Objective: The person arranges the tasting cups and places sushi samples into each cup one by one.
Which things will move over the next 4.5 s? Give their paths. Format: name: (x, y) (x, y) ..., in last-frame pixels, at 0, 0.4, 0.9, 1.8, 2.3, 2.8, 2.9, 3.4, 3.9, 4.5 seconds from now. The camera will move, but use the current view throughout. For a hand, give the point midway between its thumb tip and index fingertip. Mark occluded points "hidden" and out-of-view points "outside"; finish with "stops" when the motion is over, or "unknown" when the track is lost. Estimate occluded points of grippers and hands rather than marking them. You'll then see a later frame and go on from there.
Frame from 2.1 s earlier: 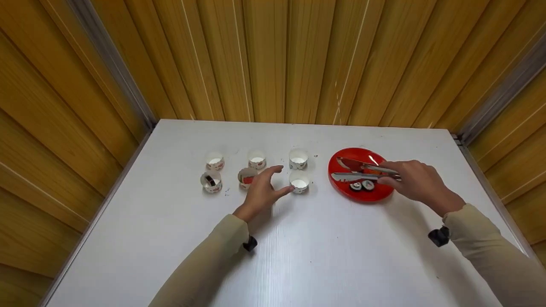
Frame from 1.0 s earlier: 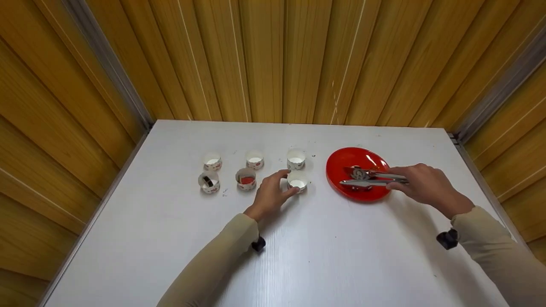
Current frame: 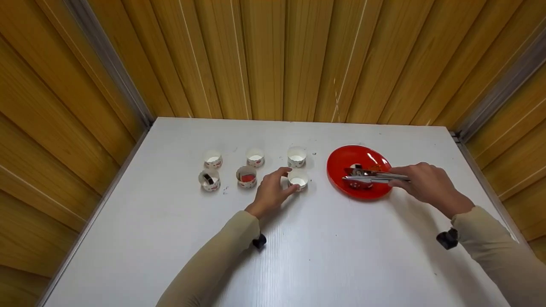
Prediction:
metal tongs: (375, 177) (375, 176) (375, 176) (356, 163) (337, 160) (321, 162) (319, 163) (317, 167) stops
sushi roll with white patterned top: (354, 182) (354, 181) (353, 180) (336, 165) (317, 163) (303, 168) (300, 170) (298, 174) stops
right hand: (394, 183) (395, 184) (394, 182) (377, 169) (358, 166) (341, 168) (339, 169) (335, 173) stops

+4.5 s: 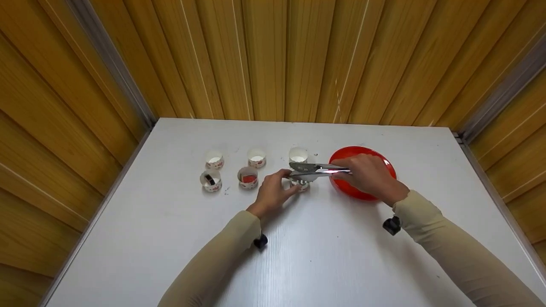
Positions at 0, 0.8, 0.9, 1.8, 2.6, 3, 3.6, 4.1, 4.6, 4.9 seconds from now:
metal tongs: (320, 170) (320, 169) (322, 169) (338, 167) (355, 165) (360, 166) (364, 164) (366, 163) (369, 164) (371, 163)
left hand: (301, 182) (302, 183) (302, 183) (294, 175) (271, 163) (248, 155) (219, 152) (215, 155) stops
right hand: (338, 177) (339, 176) (339, 175) (358, 175) (374, 174) (378, 174) (383, 171) (385, 172) (388, 172) (390, 172)

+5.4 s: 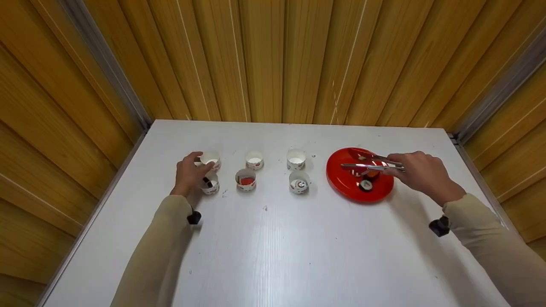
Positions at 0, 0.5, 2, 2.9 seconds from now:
metal tongs: (373, 164) (374, 165) (375, 164) (361, 151)
sushi piece with black seaweed band: (357, 171) (360, 166) (360, 166) (345, 150)
right hand: (391, 172) (392, 173) (391, 173) (379, 159)

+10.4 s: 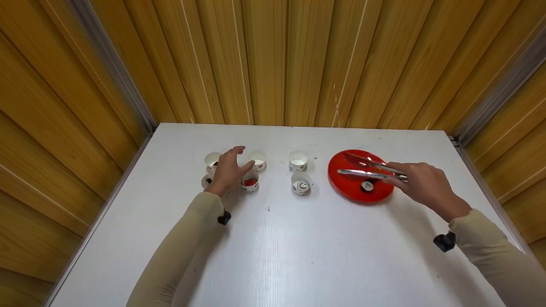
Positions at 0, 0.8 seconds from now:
metal tongs: (372, 170) (386, 179)
right hand: (390, 178) (404, 188)

